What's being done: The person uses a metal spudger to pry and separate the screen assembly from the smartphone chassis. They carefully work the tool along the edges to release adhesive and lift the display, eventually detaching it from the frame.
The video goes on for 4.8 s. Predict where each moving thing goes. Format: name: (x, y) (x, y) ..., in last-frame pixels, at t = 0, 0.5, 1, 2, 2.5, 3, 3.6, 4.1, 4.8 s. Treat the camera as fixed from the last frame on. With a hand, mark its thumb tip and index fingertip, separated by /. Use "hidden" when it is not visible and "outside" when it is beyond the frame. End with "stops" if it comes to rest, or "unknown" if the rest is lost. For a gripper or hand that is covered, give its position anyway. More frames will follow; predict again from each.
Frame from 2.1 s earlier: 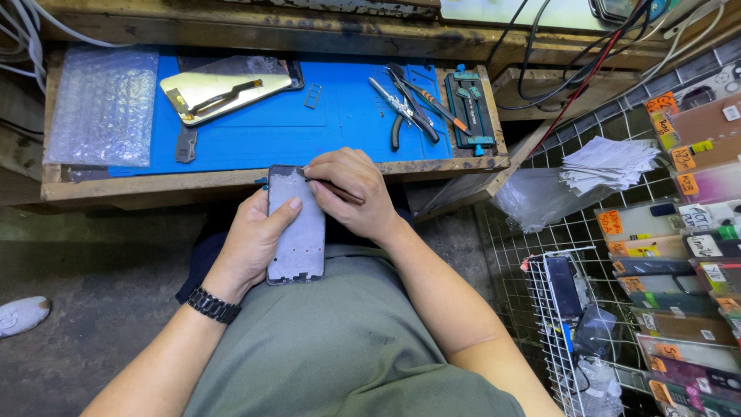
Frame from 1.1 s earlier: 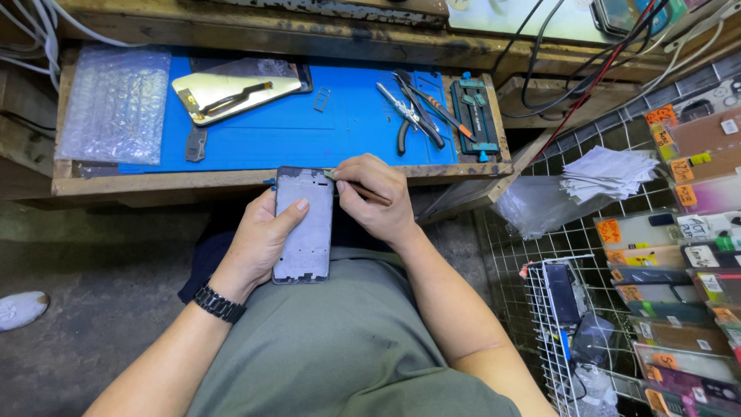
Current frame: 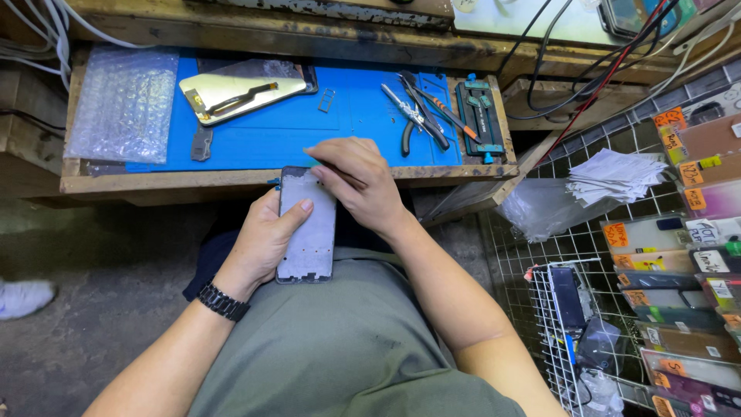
gray smartphone chassis: (307, 225) (307, 223) (310, 221) (306, 161) (296, 167) (298, 155) (291, 173) stops
brown-handled metal spudger: (338, 171) (326, 140) (364, 162) (388, 143) (393, 162) (400, 155) (391, 171) (386, 181) (379, 175)
left hand: (309, 203)/(317, 194) (310, 201)/(318, 192) (332, 199)/(340, 194) (321, 191)/(331, 133) (316, 197)/(325, 150) (308, 179)/(324, 145) (305, 199)/(320, 168) stops
right hand: (314, 172)/(311, 154) (309, 144)/(300, 133) (338, 168)/(332, 151) (368, 137)/(372, 129) (376, 156)/(371, 145) (382, 153)/(379, 140) (374, 170)/(370, 160) (371, 178)/(367, 167) (369, 175)/(363, 166)

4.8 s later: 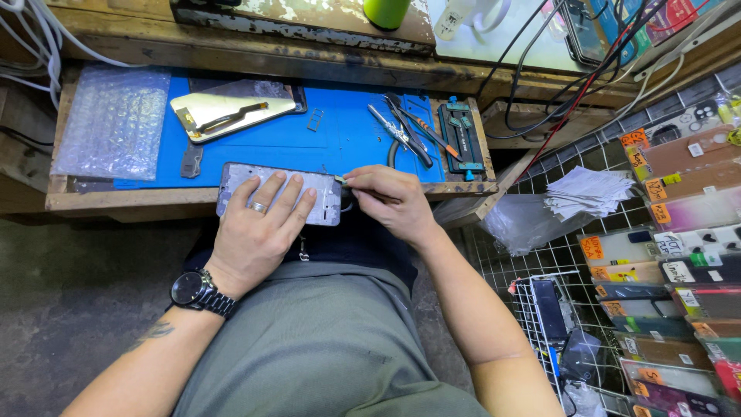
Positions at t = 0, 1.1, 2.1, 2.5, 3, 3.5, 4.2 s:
brown-handled metal spudger: (367, 192) (360, 189) (365, 186) (342, 172) (365, 185) stops
right hand: (357, 192)/(351, 183) (350, 192)/(344, 182) (351, 187)/(346, 178) (328, 175)/(323, 166) (347, 185)/(340, 173) stops

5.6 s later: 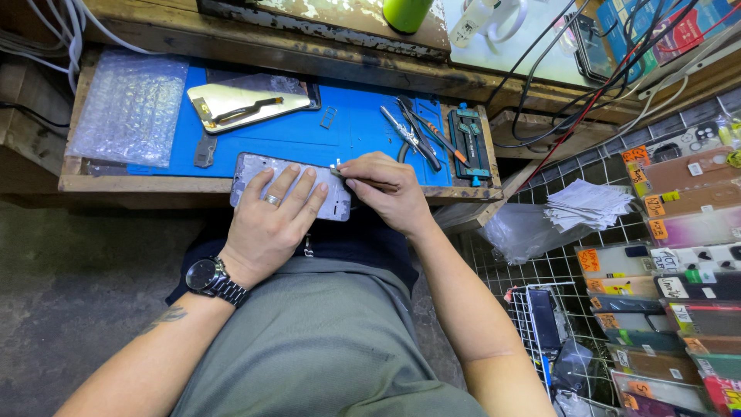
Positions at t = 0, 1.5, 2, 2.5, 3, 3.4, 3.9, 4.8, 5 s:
brown-handled metal spudger: (366, 181) (364, 182) (358, 186) (355, 185) (358, 184) (353, 181) (352, 182) (342, 179) (340, 178)
right hand: (350, 183)/(343, 173) (343, 182)/(339, 172) (340, 186)/(337, 178) (338, 183)/(334, 175) (338, 183)/(335, 174) (335, 181)/(330, 171) (334, 181)/(331, 173) (325, 179)/(320, 170) (321, 177)/(317, 169)

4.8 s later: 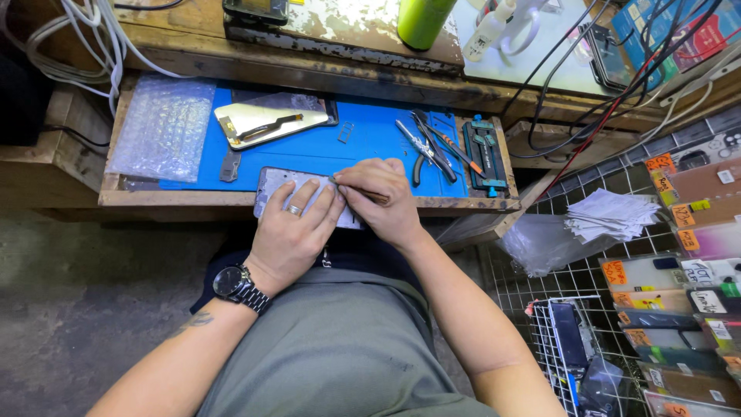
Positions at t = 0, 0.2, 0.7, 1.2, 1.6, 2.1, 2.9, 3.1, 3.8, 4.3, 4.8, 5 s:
gray smartphone chassis: (310, 198) (310, 197) (312, 196) (311, 198) (312, 197) (312, 197) (318, 173) (288, 126) (299, 145) (275, 146) (282, 154) (301, 137)
brown-handled metal spudger: (361, 191) (360, 190) (363, 172) (349, 180) (373, 161) (358, 172) (398, 137) (400, 127) (386, 142) (358, 175) (360, 175) (370, 142)
left hand: (328, 223)/(341, 195) (328, 222)/(340, 196) (328, 220)/(341, 194) (328, 220)/(339, 196) (327, 222)/(340, 195) (326, 221)/(340, 194) (326, 192)/(341, 162) (305, 153)/(314, 122) (324, 176)/(325, 135) (296, 179)/(307, 134) (301, 181)/(304, 143) (322, 162)/(314, 123)
right hand: (345, 191)/(341, 182) (341, 189)/(338, 181) (350, 174)/(343, 163) (336, 176)/(334, 168) (355, 162)/(350, 152) (340, 174)/(337, 162) (378, 126)/(371, 120) (378, 117)/(372, 110) (371, 133)/(364, 122) (347, 162)/(343, 144) (345, 163)/(342, 145) (355, 136)/(352, 116)

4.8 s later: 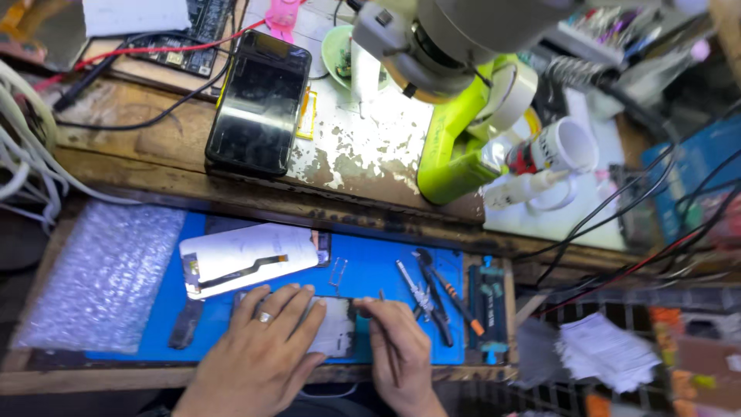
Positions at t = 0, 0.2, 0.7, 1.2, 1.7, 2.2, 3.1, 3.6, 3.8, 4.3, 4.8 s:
gray smartphone chassis: (293, 324) (313, 302) (336, 278) (317, 265) (320, 268) stops
brown-handled metal spudger: (390, 342) (400, 306) (391, 248) (387, 254) (384, 255) (381, 248) (373, 250) (385, 243) (381, 247) (347, 238) (368, 230)
left hand: (320, 357)/(317, 304) (343, 331)/(327, 282) (349, 307)/(335, 287) (350, 311)/(336, 265) (352, 317)/(341, 269) stops
right hand: (369, 318)/(363, 301) (380, 292)/(374, 270) (371, 250)/(359, 231) (370, 255)/(363, 241) (365, 255)/(361, 242) (364, 253)/(358, 240) (353, 256)/(349, 243) (361, 250)/(357, 238) (360, 252)/(354, 236) (337, 255)/(323, 236) (361, 244)/(345, 215)

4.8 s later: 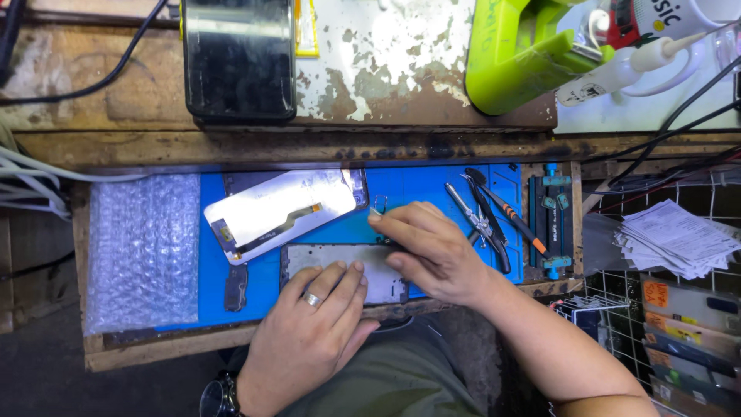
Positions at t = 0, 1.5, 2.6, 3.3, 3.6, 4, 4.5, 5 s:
brown-handled metal spudger: (401, 240) (416, 255) (408, 270) (404, 265) (403, 266) (402, 266) (392, 262) (392, 262)
left hand: (372, 329)/(361, 282) (355, 261)/(353, 263) (361, 302)/(350, 278) (360, 301)/(348, 280) (360, 302)/(347, 279) (360, 300)/(346, 280) stops
right hand: (390, 254)/(377, 221) (408, 259)/(401, 240) (400, 280)/(381, 261) (399, 278)/(378, 259) (399, 278)/(379, 259) (398, 279)/(375, 262) (388, 276)/(364, 263) (389, 277)/(362, 265)

